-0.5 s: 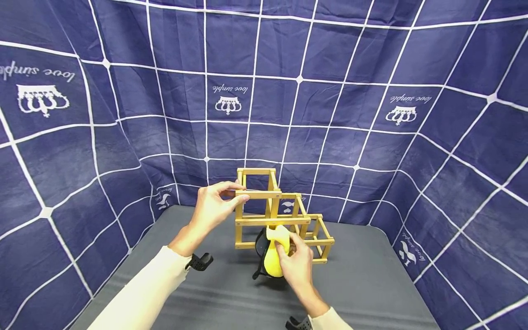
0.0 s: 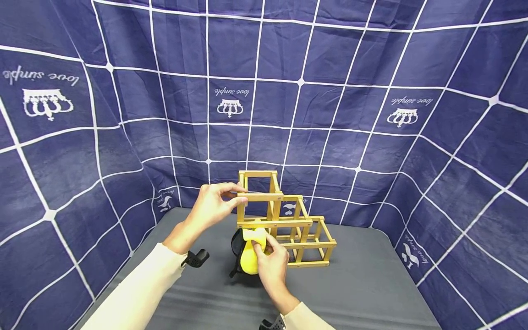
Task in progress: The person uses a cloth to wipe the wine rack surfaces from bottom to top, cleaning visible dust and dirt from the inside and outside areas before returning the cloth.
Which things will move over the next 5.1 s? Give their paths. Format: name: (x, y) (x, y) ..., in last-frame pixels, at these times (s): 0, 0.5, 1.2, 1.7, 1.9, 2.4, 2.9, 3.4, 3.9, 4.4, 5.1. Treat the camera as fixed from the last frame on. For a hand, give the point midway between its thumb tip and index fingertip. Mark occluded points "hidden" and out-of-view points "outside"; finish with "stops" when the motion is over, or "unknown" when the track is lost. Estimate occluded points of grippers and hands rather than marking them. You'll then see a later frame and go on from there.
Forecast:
yellow and black cloth: (249, 251) (238, 249) (248, 255) (245, 246) (244, 242) (276, 238) (311, 237) (266, 240) (244, 241) (250, 226) (247, 228)
right hand: (253, 240) (236, 242) (247, 242) (247, 237) (245, 232) (281, 230) (318, 228) (268, 231) (244, 228) (249, 210) (244, 216)

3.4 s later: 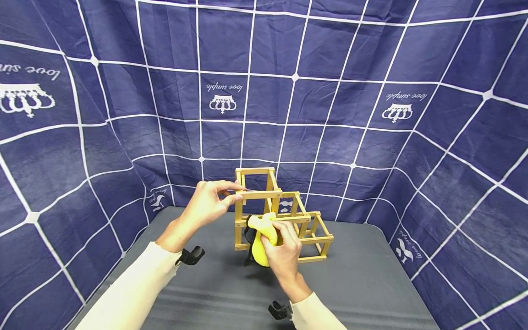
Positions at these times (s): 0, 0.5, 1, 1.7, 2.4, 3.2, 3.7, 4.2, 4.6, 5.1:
yellow and black cloth: (261, 239) (239, 240) (245, 226) (241, 227) (284, 224) (281, 222) (291, 223) (283, 196) (260, 194) (273, 197)
right hand: (263, 230) (239, 228) (244, 209) (238, 215) (290, 209) (272, 207) (284, 207) (284, 189) (241, 196) (260, 196)

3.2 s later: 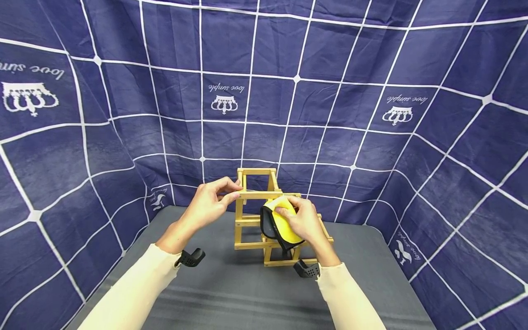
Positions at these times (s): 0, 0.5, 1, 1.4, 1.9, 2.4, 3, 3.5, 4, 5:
yellow and black cloth: (281, 223) (292, 224) (284, 197) (262, 195) (274, 197) (298, 211) (331, 229) (340, 248) (341, 251) (331, 253)
left hand: (237, 194) (236, 194) (235, 193) (234, 193) (235, 192) (233, 189) (266, 216) (304, 227) (300, 225) (271, 226)
right hand: (273, 208) (285, 208) (285, 190) (243, 196) (261, 196) (296, 199) (338, 214) (348, 235) (349, 241) (339, 248)

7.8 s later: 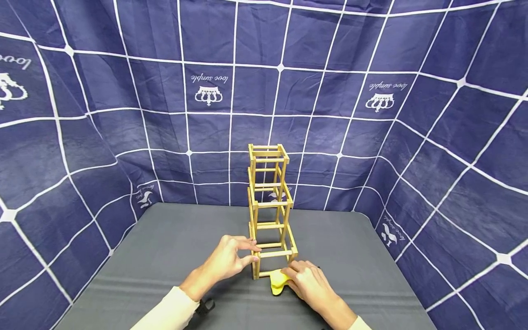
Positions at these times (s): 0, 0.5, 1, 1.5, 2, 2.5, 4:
yellow and black cloth: (281, 280) (279, 279) (264, 277) (262, 281) (281, 269) (292, 276) (313, 251)
left hand: (257, 258) (257, 258) (256, 256) (256, 254) (257, 256) (257, 257) (253, 206)
right hand: (282, 281) (278, 282) (263, 279) (262, 282) (281, 270) (293, 279) (311, 248)

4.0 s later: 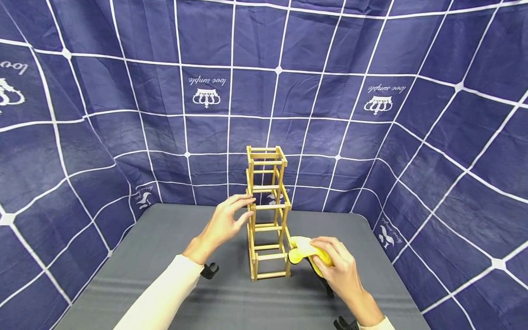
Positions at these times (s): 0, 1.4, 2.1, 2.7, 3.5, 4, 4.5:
yellow and black cloth: (309, 254) (277, 251) (255, 244) (257, 239) (288, 233) (296, 244) (300, 235)
right hand: (308, 251) (273, 249) (249, 244) (251, 237) (287, 232) (290, 243) (299, 230)

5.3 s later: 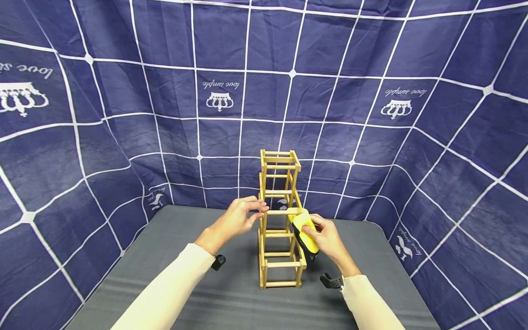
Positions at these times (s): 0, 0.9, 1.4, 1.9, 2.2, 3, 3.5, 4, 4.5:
yellow and black cloth: (304, 232) (304, 236) (312, 218) (282, 211) (277, 212) (279, 218) (272, 236) (273, 240) (279, 240)
left hand: (263, 214) (263, 214) (261, 212) (258, 210) (255, 203) (260, 173) stops
right hand: (299, 226) (299, 226) (313, 216) (274, 215) (266, 216) (275, 220) (271, 230) (269, 233) (275, 232)

